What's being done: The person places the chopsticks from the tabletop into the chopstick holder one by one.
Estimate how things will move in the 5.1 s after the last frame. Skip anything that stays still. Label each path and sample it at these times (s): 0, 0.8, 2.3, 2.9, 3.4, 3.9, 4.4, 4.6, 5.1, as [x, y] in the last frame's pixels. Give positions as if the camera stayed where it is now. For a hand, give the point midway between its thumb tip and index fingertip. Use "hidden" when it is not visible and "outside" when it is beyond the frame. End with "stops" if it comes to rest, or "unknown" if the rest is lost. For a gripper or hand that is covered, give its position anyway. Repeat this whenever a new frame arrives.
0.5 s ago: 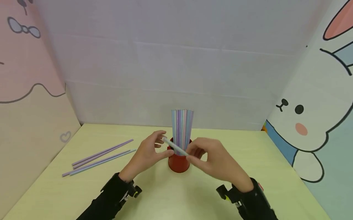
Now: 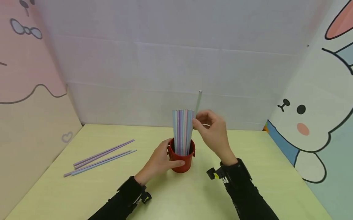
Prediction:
pale green chopstick: [195, 119] [191, 132] hidden hidden hidden hidden hidden hidden hidden
light blue chopstick: [105, 163] [105, 163] [105, 162] [108, 166] [142, 176] [179, 180] [186, 179] [186, 179] [194, 164]
left hand: [180, 150] [180, 150] [94, 168] [97, 173] [124, 179] [161, 180] [172, 179] [173, 179] [172, 150]
right hand: [193, 120] [190, 135] [197, 170] [199, 171] [191, 173] [178, 178] [180, 180] [181, 180] [192, 165]

